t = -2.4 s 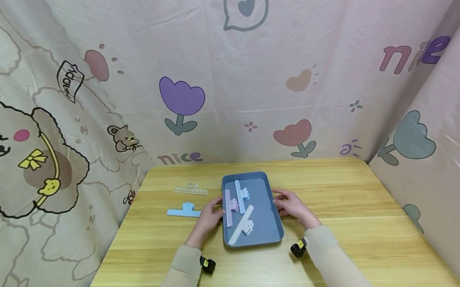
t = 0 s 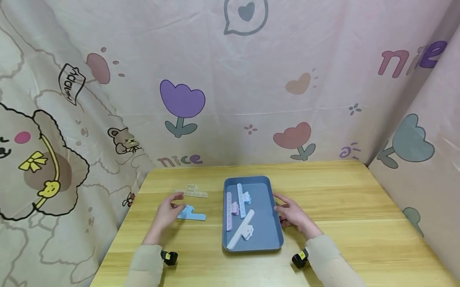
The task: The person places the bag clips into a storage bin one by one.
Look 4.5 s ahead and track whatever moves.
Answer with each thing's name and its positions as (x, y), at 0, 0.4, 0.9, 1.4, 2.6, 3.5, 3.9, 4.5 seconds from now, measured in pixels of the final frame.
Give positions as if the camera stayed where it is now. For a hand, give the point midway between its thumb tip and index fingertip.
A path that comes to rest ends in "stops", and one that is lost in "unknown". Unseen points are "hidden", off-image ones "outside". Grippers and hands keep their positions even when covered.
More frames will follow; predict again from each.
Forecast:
plain blue bag clip: (187, 215) (187, 215) (187, 215) (189, 216) (193, 221) (201, 217) (209, 212) (225, 203)
left hand: (178, 200) (176, 202) (180, 206) (180, 207) (185, 214) (190, 211) (198, 207) (215, 198)

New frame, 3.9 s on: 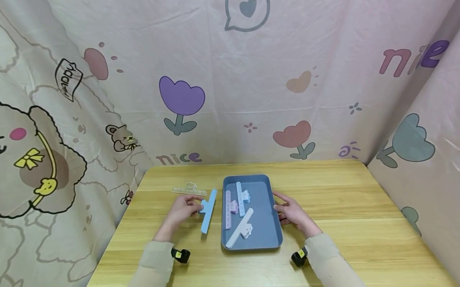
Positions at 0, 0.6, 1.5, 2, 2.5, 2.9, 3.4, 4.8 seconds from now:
plain blue bag clip: (208, 210) (225, 202) (247, 191) (252, 193) (258, 197) (260, 197) stops
left hand: (197, 205) (214, 197) (235, 185) (243, 189) (249, 192) (252, 194) (249, 189) (192, 183)

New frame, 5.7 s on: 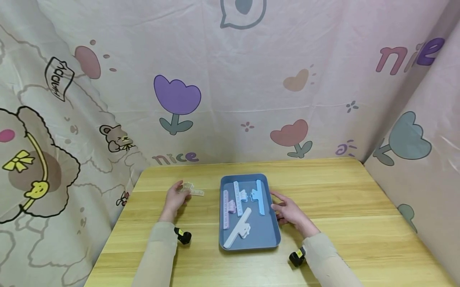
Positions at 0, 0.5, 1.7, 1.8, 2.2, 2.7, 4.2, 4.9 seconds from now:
translucent cream bag clip: (188, 191) (198, 198) (202, 206) (202, 207) (199, 204) (201, 205) (205, 194) (238, 206)
left hand: (179, 187) (185, 194) (190, 199) (190, 200) (187, 201) (189, 201) (194, 191) (227, 203)

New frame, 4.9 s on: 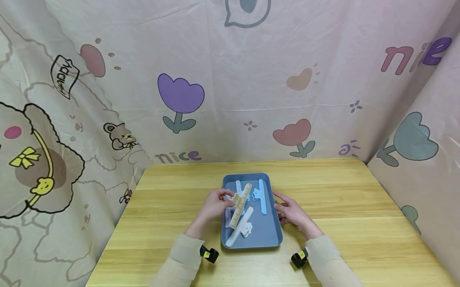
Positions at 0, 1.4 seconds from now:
translucent cream bag clip: (240, 205) (257, 226)
left hand: (230, 201) (251, 223)

